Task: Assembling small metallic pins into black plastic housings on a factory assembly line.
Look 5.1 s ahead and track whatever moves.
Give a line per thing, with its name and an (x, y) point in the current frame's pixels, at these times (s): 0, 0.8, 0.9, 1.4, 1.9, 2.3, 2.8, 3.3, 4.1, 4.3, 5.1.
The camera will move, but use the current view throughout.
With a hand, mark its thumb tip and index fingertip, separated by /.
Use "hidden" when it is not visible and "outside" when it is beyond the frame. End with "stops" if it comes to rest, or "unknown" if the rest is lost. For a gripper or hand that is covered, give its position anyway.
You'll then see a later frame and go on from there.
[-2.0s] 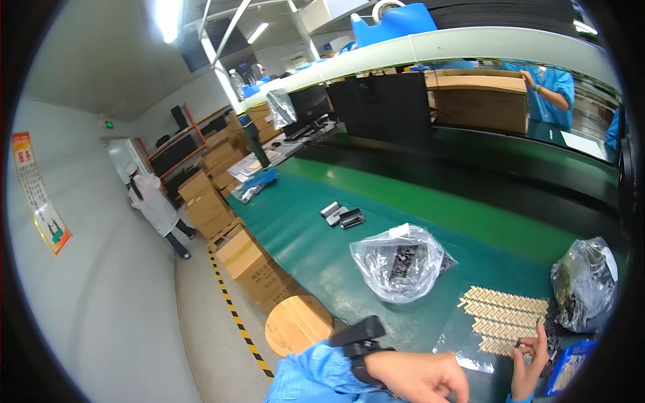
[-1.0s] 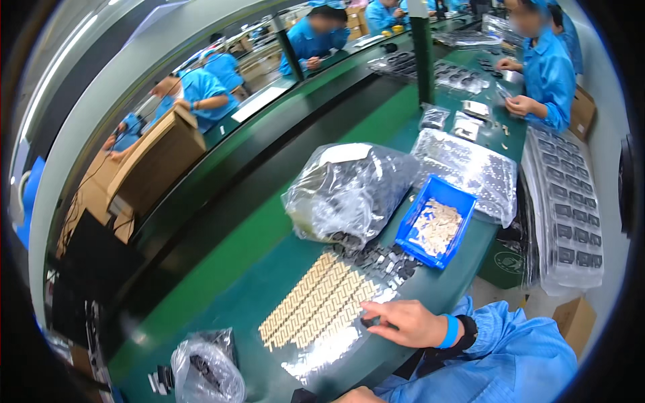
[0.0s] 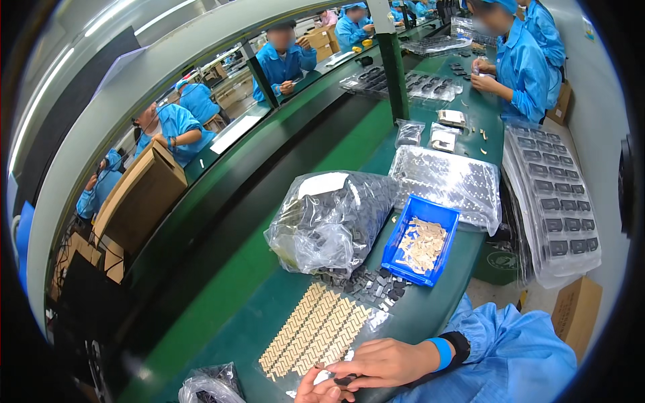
small black plastic housing: (343, 381) (348, 374) (349, 369) (351, 376) (349, 373) (341, 364) (340, 363) (339, 362) (338, 363) (338, 361) (335, 366)
thin black adhesive contact strip: (319, 367) (337, 341) (340, 338) (337, 345) (332, 344) (340, 346) (340, 355) (338, 357) (337, 357) (337, 357) (335, 363)
left hand: (336, 387)/(319, 364) (345, 380)/(342, 361) (348, 378)/(340, 357) (350, 386)/(335, 369) (348, 382)/(342, 363) (336, 375)/(331, 360) (342, 373)/(333, 358) (341, 371)/(333, 359) (339, 371)/(331, 358) (336, 370)/(331, 358) (334, 375)/(326, 365)
right hand: (351, 387)/(328, 366) (359, 372)/(338, 343) (361, 367)/(340, 336) (359, 378)/(342, 344) (358, 373)/(340, 341) (359, 354)/(345, 343) (353, 356)/(350, 357) (351, 358)/(344, 356) (350, 360)/(345, 357) (349, 361)/(345, 358) (347, 362)/(347, 349)

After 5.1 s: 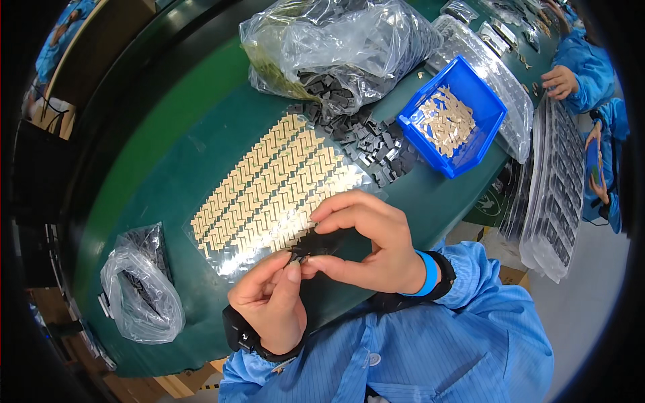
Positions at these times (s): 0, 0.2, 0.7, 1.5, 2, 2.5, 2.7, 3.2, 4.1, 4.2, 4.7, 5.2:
small black plastic housing: (298, 257) (302, 258) (307, 276) (309, 287) (311, 293) (296, 288) hidden hidden hidden hidden hidden hidden
thin black adhesive contact strip: (299, 252) (303, 252) (307, 275) hidden hidden hidden hidden hidden hidden hidden hidden hidden
left hand: (294, 271)/(284, 252) (299, 271)/(288, 253) (309, 285)/(287, 245) (289, 267)/(295, 250) (266, 275)/(276, 268) (278, 285)/(295, 280) (283, 296)/(300, 280) (285, 331)/(293, 309) (156, 324)/(126, 317) (168, 337)/(147, 330) (219, 338)/(190, 304) (282, 313)/(268, 280)
right hand: (318, 256)/(324, 232) (314, 268)/(310, 246) (325, 273)/(319, 270) (293, 275)/(289, 278) (296, 285)/(299, 290) (308, 307)/(296, 294) (313, 329)/(303, 315) (358, 261)/(358, 247) (395, 230)/(389, 230) (391, 243)/(384, 240) (374, 233)/(363, 215) (398, 201)/(390, 183)

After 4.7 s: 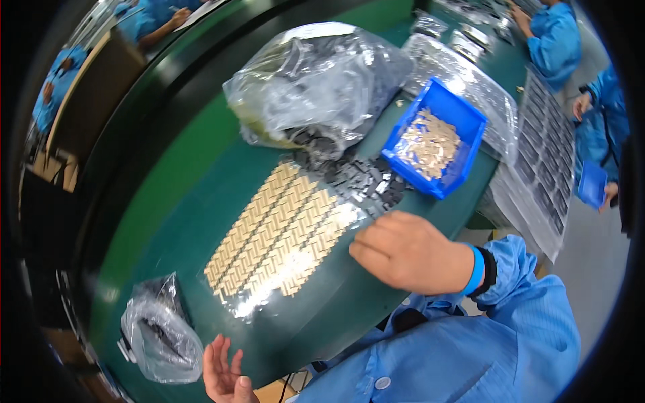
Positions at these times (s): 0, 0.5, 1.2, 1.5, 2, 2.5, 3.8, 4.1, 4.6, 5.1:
small black plastic housing: hidden (383, 209) (305, 273) (276, 293) (243, 304) hidden hidden hidden hidden hidden
thin black adhesive contact strip: hidden hidden hidden hidden hidden (224, 314) hidden hidden (293, 328) (306, 328)
clear sheet of tan adhesive strips: (282, 237) (282, 237) (280, 240) (279, 233) (255, 265) (270, 253) (282, 247) stops
left hand: (244, 375)/(213, 346) (302, 347)/(285, 318) (268, 346)/(228, 322) (230, 353)/(204, 321) (240, 323)/(231, 307) (246, 319)/(231, 304) (240, 323)/(203, 304) (281, 357)/(286, 327) (285, 340)/(298, 321) (305, 334)/(312, 325)
right hand: (378, 265)/(366, 250) (398, 231)/(388, 216) (310, 310)/(307, 300) (294, 319)/(278, 303) (268, 328)/(251, 315) (230, 316)/(224, 310) (227, 293)/(224, 287) (305, 338)/(293, 332) (319, 346)/(299, 333) (318, 324)/(312, 313)

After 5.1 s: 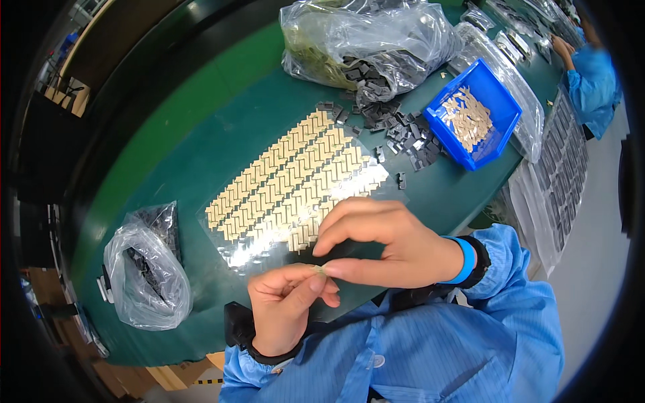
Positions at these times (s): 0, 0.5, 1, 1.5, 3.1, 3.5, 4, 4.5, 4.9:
thin black adhesive contact strip: (319, 271) (311, 261) (309, 263) (306, 265) (310, 262) (308, 262) (277, 260) (334, 276) (381, 285)
small tan backing paper: (321, 270) (311, 259) (320, 260) (329, 261) (315, 262) (312, 261) (377, 200) hidden hidden
left hand: (314, 280)/(324, 271) (315, 274)/(322, 263) (323, 281)/(323, 276) (306, 274)/(313, 268) (312, 271)/(311, 260) (309, 270)/(315, 259) (277, 273)/(278, 254) (316, 280)/(315, 262) (370, 301)/(383, 299)
right hand: (338, 265)/(332, 253) (338, 272)/(330, 264) (339, 279)/(348, 276) (342, 265)/(339, 260) (329, 272)/(312, 263) (325, 269)/(314, 263) (400, 199)/(397, 194) (496, 102)/(500, 102) (396, 269)/(390, 266)

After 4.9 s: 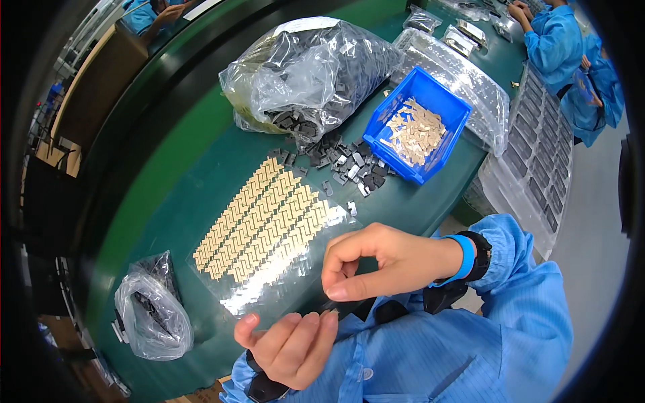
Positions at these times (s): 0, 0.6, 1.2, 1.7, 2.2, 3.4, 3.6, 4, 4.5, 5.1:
thin black adhesive contact strip: (329, 307) (395, 187) hidden hidden hidden hidden hidden hidden hidden hidden
left hand: (325, 321)/(332, 320) (353, 251)/(345, 225) (348, 216)/(349, 204) (335, 204)/(330, 192) (339, 207)/(336, 192) (342, 193)/(336, 180) (346, 197)/(342, 184) (311, 204)/(303, 186) (313, 193)/(306, 179) (298, 189)/(291, 170)
right hand: (337, 294)/(335, 291) (407, 195)/(404, 193) (385, 225)/(387, 222) (379, 222)/(383, 217) (373, 216)/(377, 210) (393, 213)/(400, 212) (393, 217)/(400, 216) (368, 229)/(370, 223) (382, 234)/(383, 229) (386, 235)/(387, 232)

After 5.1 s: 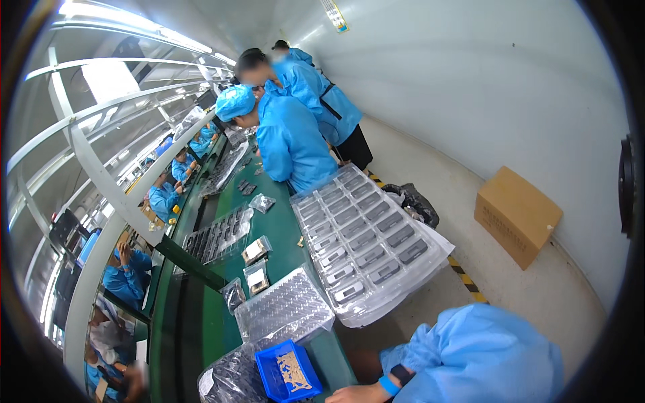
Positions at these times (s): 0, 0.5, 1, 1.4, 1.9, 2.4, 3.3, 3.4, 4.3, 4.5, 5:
thin black adhesive contact strip: hidden (460, 322) (406, 337) hidden hidden hidden outside stops
right hand: outside (462, 322)/(463, 325) (418, 339)/(417, 338) outside outside outside outside stops

